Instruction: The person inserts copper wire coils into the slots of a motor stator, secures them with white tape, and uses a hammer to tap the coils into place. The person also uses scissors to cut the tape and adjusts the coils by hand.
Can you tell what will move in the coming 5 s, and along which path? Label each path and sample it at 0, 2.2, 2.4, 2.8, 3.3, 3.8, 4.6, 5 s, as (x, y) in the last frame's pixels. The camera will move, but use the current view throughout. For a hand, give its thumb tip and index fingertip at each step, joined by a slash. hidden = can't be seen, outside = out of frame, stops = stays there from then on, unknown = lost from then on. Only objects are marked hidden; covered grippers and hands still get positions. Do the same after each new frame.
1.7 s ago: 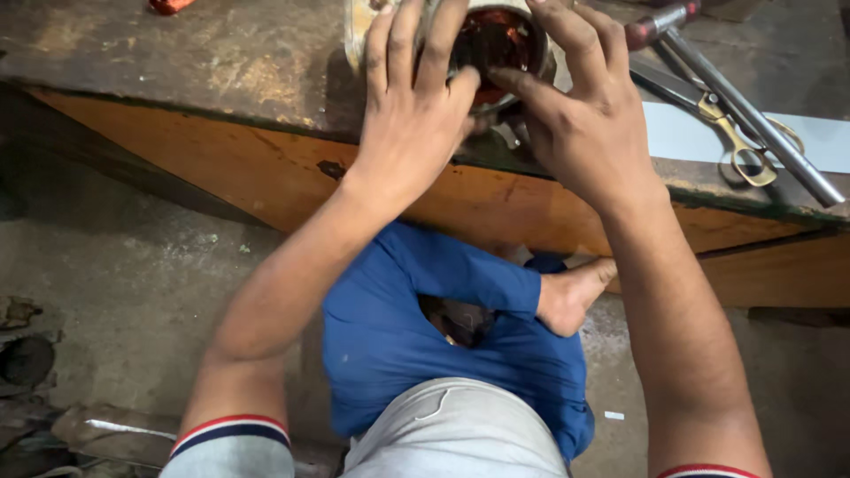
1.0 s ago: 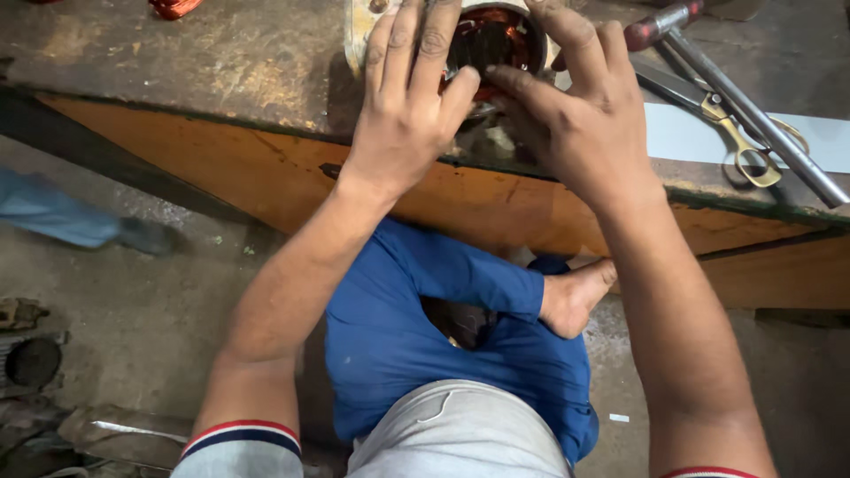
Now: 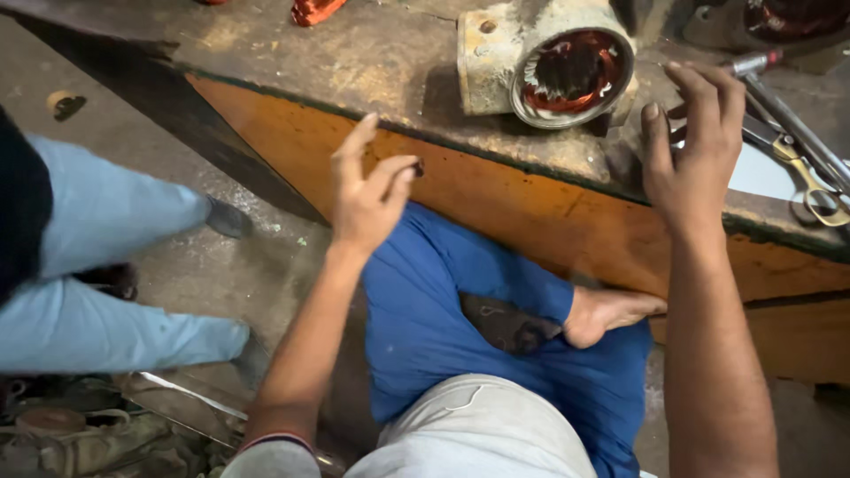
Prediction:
ball of white string: hidden hidden (519, 431) (648, 408) (372, 243) (417, 95) stops
right hand: (655, 105)/(669, 74) (538, 325)/(579, 285) (482, 475)/(507, 418) (606, 410)/(651, 378) (376, 254)/(391, 197) (403, 379)/(377, 351) (501, 333)/(497, 330) (613, 327)/(612, 308)

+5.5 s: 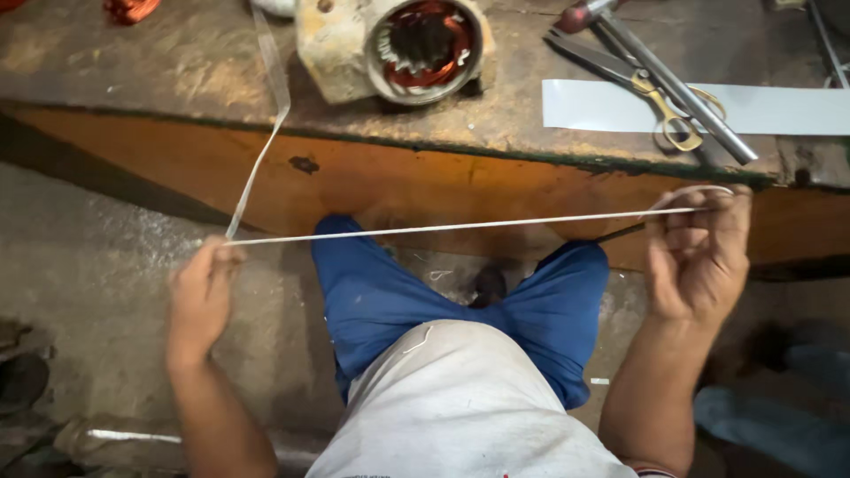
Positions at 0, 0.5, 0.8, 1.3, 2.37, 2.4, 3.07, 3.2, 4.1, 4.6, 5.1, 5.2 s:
left hand: (228, 250)/(238, 256) (295, 254)/(282, 237) (425, 218)/(422, 205) (441, 139)/(436, 123) (417, 167)/(438, 148) (413, 164)/(439, 142) (432, 147)/(420, 130) (429, 147)/(422, 135) (436, 151)/(426, 144) (363, 58)/(377, 59) (426, 182)/(430, 185) (440, 195)/(436, 195)
right hand: (732, 212)/(738, 196) (637, 189)/(634, 180) (539, 197)/(540, 181) (448, 88)/(443, 79) (448, 204)/(435, 196) (446, 222)/(433, 214) (456, 86)/(443, 72) (462, 87)/(449, 78) (451, 196)/(427, 183) (482, 215)/(484, 217) (475, 211)/(473, 198) (480, 189)/(473, 173)

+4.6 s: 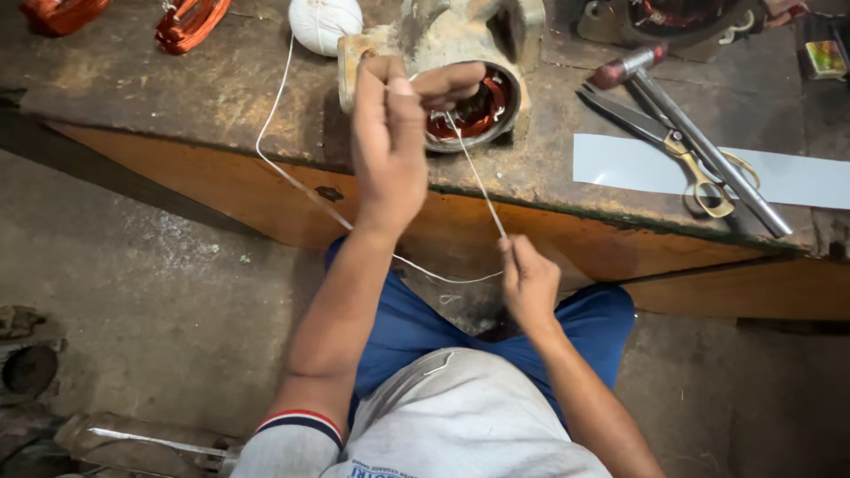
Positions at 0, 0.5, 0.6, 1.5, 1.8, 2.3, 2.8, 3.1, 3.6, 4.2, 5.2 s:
brass-handled scissors: (675, 145) (675, 145) (675, 145) (675, 145) (675, 145) (675, 145) (675, 145) (675, 145) (658, 168) (569, 277) (569, 235)
left hand: (410, 90)/(422, 91) (455, 209)/(457, 212) (467, 223)/(462, 221) (470, 202)/(478, 178) (464, 198)/(473, 192) (419, 168)/(397, 185) (449, 202)/(475, 178) (420, 188)/(416, 166) (436, 193)/(436, 174) (427, 189)/(423, 185) (374, 168)/(345, 149)
right hand: (504, 243)/(505, 245) (501, 242)/(500, 230) (508, 222)/(503, 206) (504, 210)/(502, 191) (487, 205)/(484, 191) (548, 139)/(551, 142) (495, 245)/(499, 226) (677, 201)/(697, 174) (660, 241)/(672, 217) (546, 328)/(545, 329) (543, 291)/(541, 285)

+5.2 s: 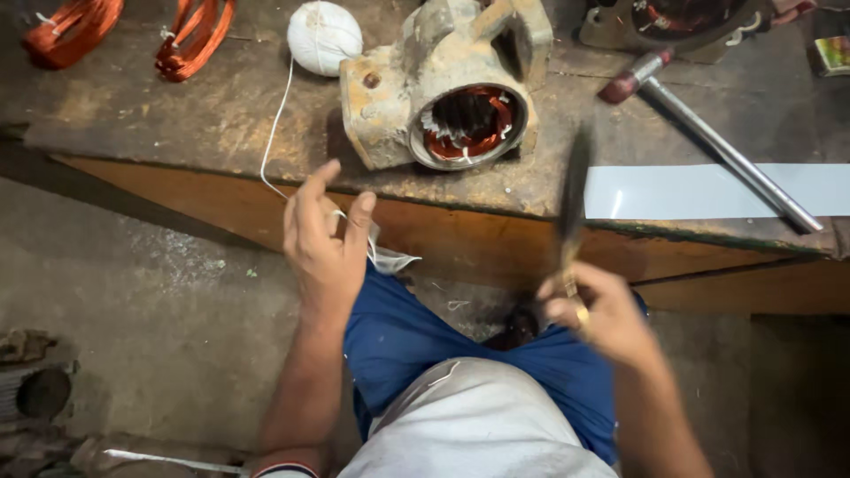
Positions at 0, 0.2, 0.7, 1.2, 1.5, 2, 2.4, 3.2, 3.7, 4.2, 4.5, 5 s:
metal motor stator housing with copper coils: (449, 86) (451, 92) (477, 85) (457, 69) (453, 55) (454, 72) (473, 74) (472, 50) (470, 47) (470, 50) (470, 51) (469, 57)
brass-handled scissors: (571, 246) (667, 206) (696, 166) (688, 149) stops
left hand: (367, 195)/(338, 178) (379, 172)/(340, 149) (407, 75)/(382, 43) (396, 64)/(341, 9) (376, 39)/(343, 19) (364, 69)/(352, 39) (393, 103)/(365, 89) (432, 143)/(460, 80) (435, 129)/(466, 57) (432, 130)/(456, 11) (447, 118)/(456, 27) (411, 145)/(379, 97)
right hand: (548, 305)/(547, 298) (661, 259)/(680, 255) (725, 210)/(711, 191) (556, 171)/(578, 137) (507, 103)/(539, 53) (532, 147)/(545, 112) (534, 155)/(573, 121) (463, 135)/(472, 117) (465, 135)/(477, 113) (470, 132)/(492, 116) (477, 123)/(492, 114) (441, 146)/(464, 107)

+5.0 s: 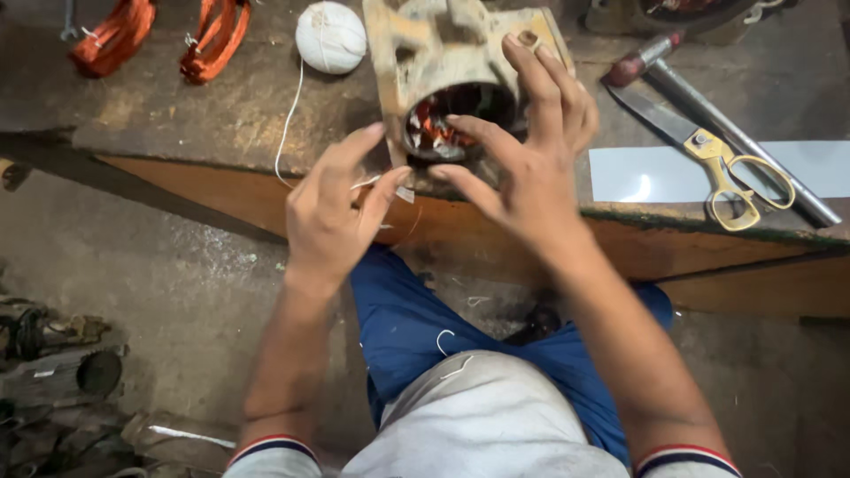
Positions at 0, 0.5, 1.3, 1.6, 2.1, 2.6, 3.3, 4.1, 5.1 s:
left hand: (406, 169)/(369, 127) (454, 169)/(436, 122) (341, 201)/(320, 186) (456, 283)/(458, 273) (456, 225)/(455, 216) (434, 150)/(451, 128) (453, 174)/(445, 164) (450, 217)/(461, 202) (464, 208)/(459, 196)
right hand: (440, 166)/(460, 127) (478, 184)/(480, 166) (632, 171)/(649, 163) (498, 262)/(480, 246) (530, 300)/(520, 289) (551, 224)/(556, 220) (473, 146)/(477, 134) (456, 284)/(441, 277) (471, 244)/(467, 228)

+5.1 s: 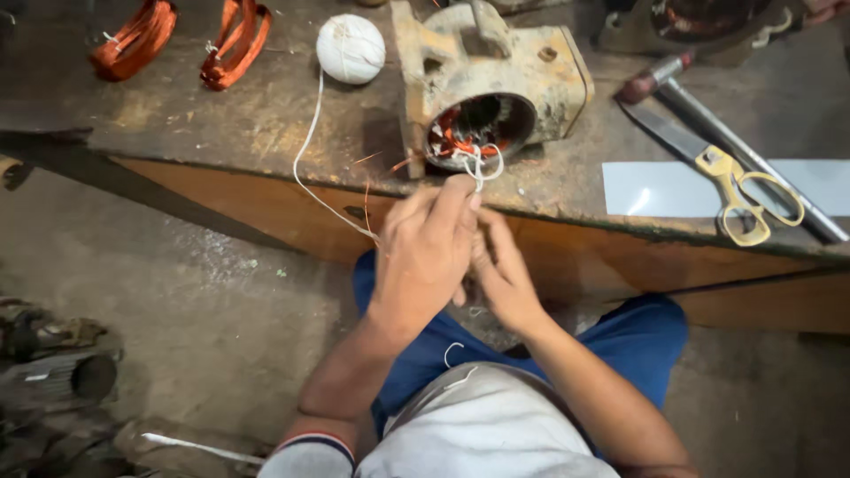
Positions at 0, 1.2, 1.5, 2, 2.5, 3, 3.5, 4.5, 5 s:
brass-handled scissors: (715, 163) (715, 163) (715, 163) (715, 163) (715, 163) (692, 181) (653, 251) (482, 210) (760, 193)
left hand: (470, 205)/(466, 194) (452, 221)/(447, 207) (461, 190)/(452, 177) (440, 183)/(421, 198) (446, 191)/(446, 179) (431, 211)/(428, 200) (442, 210)/(437, 201) (457, 220)/(456, 216) (349, 261)/(347, 246)
right hand: (473, 243)/(469, 227) (474, 220)/(464, 201) (482, 197)/(493, 181) (546, 146)/(544, 144) (501, 223)/(487, 206) (684, 241)/(696, 216) (603, 302)/(611, 299) (463, 265)/(501, 259) (722, 252)/(744, 249)

